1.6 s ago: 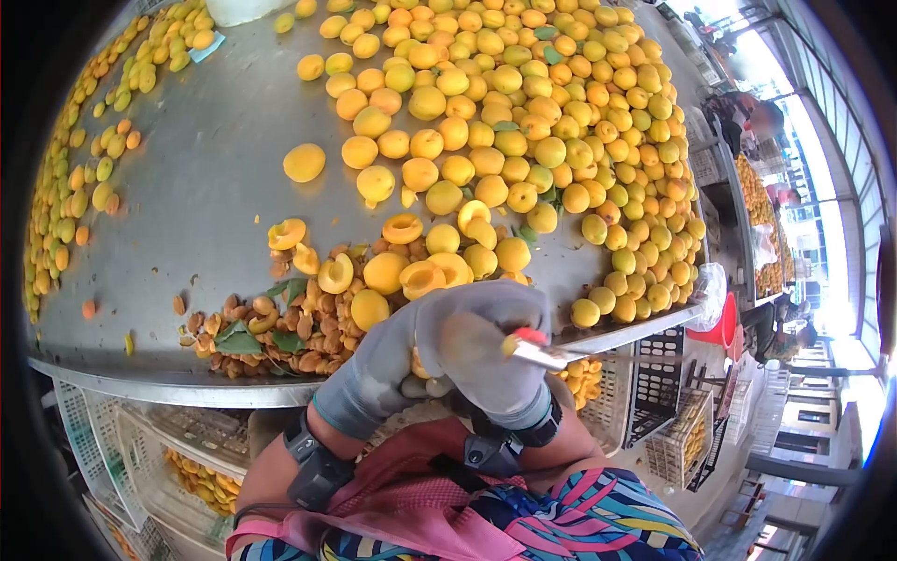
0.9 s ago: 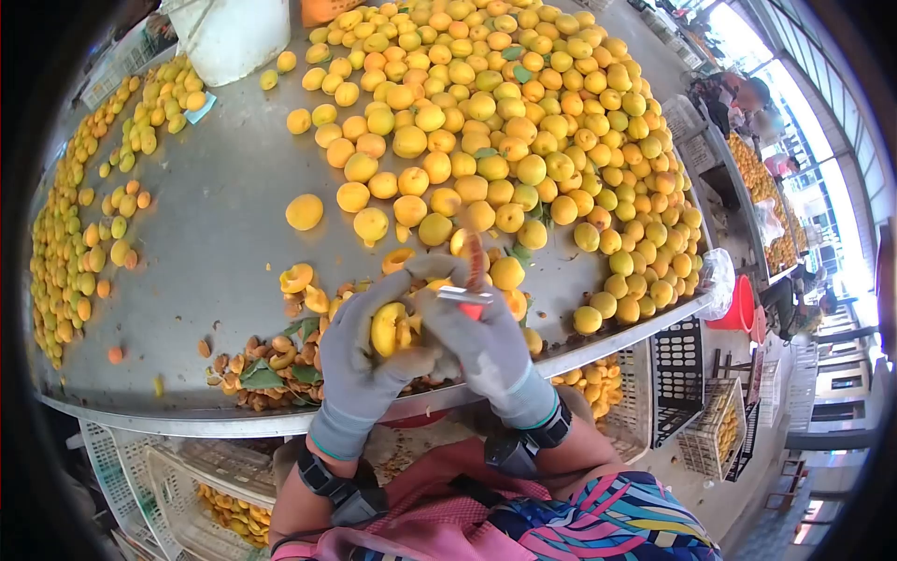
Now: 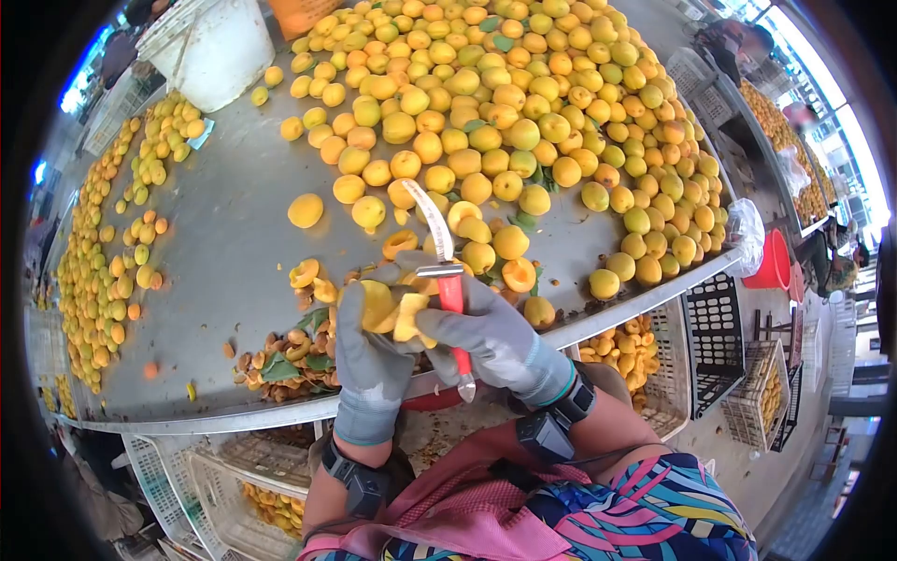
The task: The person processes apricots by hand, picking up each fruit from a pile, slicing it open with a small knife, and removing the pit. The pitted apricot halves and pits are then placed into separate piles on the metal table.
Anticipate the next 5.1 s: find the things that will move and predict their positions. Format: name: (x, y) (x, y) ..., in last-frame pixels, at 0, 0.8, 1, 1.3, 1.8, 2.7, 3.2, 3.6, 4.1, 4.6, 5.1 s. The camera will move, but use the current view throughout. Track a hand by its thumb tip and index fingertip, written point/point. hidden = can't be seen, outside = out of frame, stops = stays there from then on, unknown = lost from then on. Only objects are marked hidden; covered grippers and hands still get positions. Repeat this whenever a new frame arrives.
red-handled curved knife: (448, 280) (446, 316) (451, 339) (451, 345) (441, 349) (554, 283) (584, 240) (589, 240) (591, 243) (550, 254) (520, 280)
handful of cut apricot pieces: (390, 311) (275, 429) (289, 502) (306, 547) outside hidden hidden hidden hidden hidden hidden
orange apricot half: hidden hidden hidden hidden hidden hidden hidden hidden (365, 283) (384, 300) (421, 320)
left hand: (351, 291)/(381, 267) (250, 420)/(259, 404) (268, 495)/(274, 486) (293, 547)/(297, 537) outside (249, 537)/(250, 505) (447, 320)/(423, 256) (430, 267)/(417, 230) (370, 256)/(372, 235) (353, 260)/(397, 240) (407, 290)/(420, 249)
right hand: (426, 319)/(408, 277) (427, 340)/(420, 311) (435, 359)/(429, 334) (434, 359)/(432, 343) (424, 360)/(426, 352) (537, 290)/(525, 276) (580, 244)/(555, 237) (585, 244)/(559, 234) (594, 247)/(557, 240) (548, 261)/(518, 252) (518, 291)/(486, 291)

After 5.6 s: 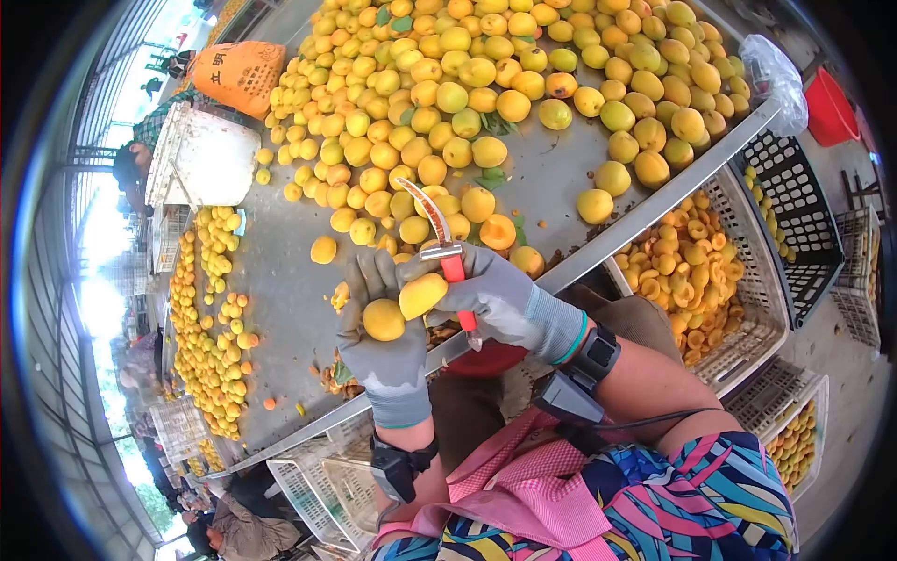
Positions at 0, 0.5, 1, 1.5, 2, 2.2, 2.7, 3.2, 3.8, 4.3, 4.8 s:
red-handled curved knife: (450, 259) (499, 211) (499, 211) (493, 218) (496, 215) (496, 214) (459, 247) (533, 275) (538, 279) (446, 258) (445, 215)
orange apricot half: (383, 320) (379, 338) (376, 353) hidden hidden hidden (366, 376) (357, 487) hidden hidden hidden
orange apricot half: (422, 295) (461, 217) (462, 217) (455, 226) (460, 223) (459, 222) (428, 270) (492, 300) hidden hidden hidden
yellow-green apricot half: hidden hidden (385, 314) (374, 321) (406, 312) (403, 310) (358, 332) (342, 467) hidden hidden hidden
pitted apricot half: hidden hidden hidden hidden hidden hidden hidden hidden (478, 279) (436, 237) (428, 244)
left hand: (348, 304)/(349, 257) (427, 324)/(410, 296) (362, 316)/(378, 301) (383, 318)/(376, 306) (418, 323)/(398, 292) (416, 323)/(400, 292) (323, 348)/(347, 319) (340, 476)/(338, 465) (336, 468)/(338, 451) (412, 356)/(397, 326) (467, 317)/(443, 292)
right hand: (432, 296)/(409, 269) (475, 230)/(461, 216) (475, 228)/(461, 208) (471, 236)/(457, 212) (475, 233)/(462, 208) (475, 232)/(461, 207) (443, 268)/(422, 251) (523, 309)/(500, 287) (526, 305)/(521, 285) (447, 277)/(450, 246) (439, 228)/(435, 234)

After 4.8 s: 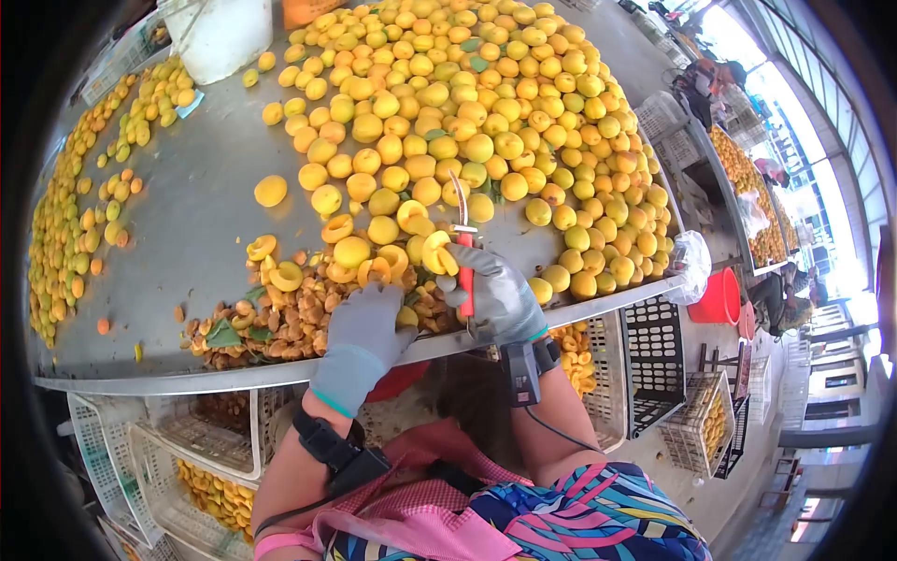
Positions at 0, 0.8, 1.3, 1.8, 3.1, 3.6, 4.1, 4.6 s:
red-handled curved knife: (464, 238) (645, 335) (415, 249) (384, 263) (389, 284) (480, 380) (637, 342) (451, 228)
greenish apricot half: (405, 318) (237, 389) hidden hidden hidden hidden hidden hidden
large orange apricot half: (352, 252) (352, 252) (352, 252) (352, 252) (339, 261) (418, 399) hidden hidden
pitted apricot half: hidden (375, 275) (375, 275) (362, 284) (341, 291) (395, 373) hidden hidden
left hand: (408, 334)/(395, 301) (238, 389)/(229, 370) (213, 505)/(213, 503) (209, 475)/(205, 466) (351, 319)/(315, 274) (388, 420)/(373, 390) (403, 380)/(397, 344) (316, 255)/(322, 243)
right hand: (457, 245)/(439, 247) (627, 337)/(623, 329) (405, 273)/(408, 254) (379, 287)/(388, 255) (363, 298)/(359, 266) (430, 406)/(426, 353) (620, 344)/(626, 323) (437, 242)/(440, 224)

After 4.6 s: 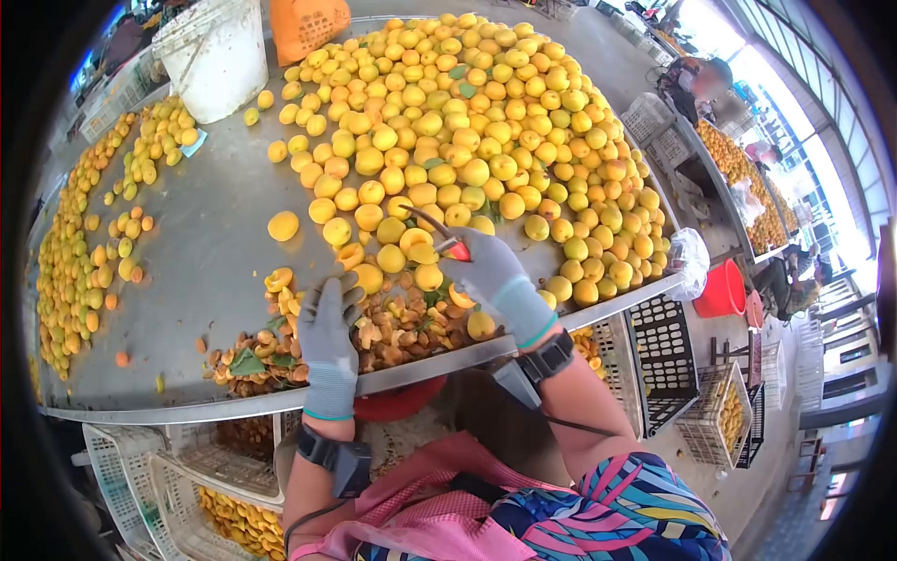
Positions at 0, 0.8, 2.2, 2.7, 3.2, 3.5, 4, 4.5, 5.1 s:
red-handled curved knife: (455, 250) (370, 236) (575, 288) (419, 246) (457, 245) (369, 277) (379, 269) (368, 251) (420, 235)
yellow apricot half: hidden (302, 309) (292, 296) (288, 301) (291, 303) (312, 307) (284, 321) (297, 326) (294, 323)
yellow apricot half: hidden hidden hidden hidden (423, 254) (333, 294) hidden hidden hidden
yellow apricot half: hidden hidden (354, 269) (354, 269) (354, 269) (354, 269) (353, 271) (338, 259) (291, 292)
left hand: (333, 283)/(337, 272) (295, 296)/(307, 283) (273, 273)/(290, 267) (266, 282)/(284, 271) (267, 281)/(289, 271) (281, 284)/(310, 270) (258, 295)/(276, 291) (283, 295)/(298, 285) (271, 284)/(294, 279)
right hand: (444, 264)/(445, 247) (354, 248)/(358, 241) (548, 292)/(550, 291) (414, 256)/(424, 244) (438, 249)/(437, 259) (349, 287)/(356, 293) (368, 287)/(370, 259) (348, 269)/(354, 260) (399, 242)/(405, 234)

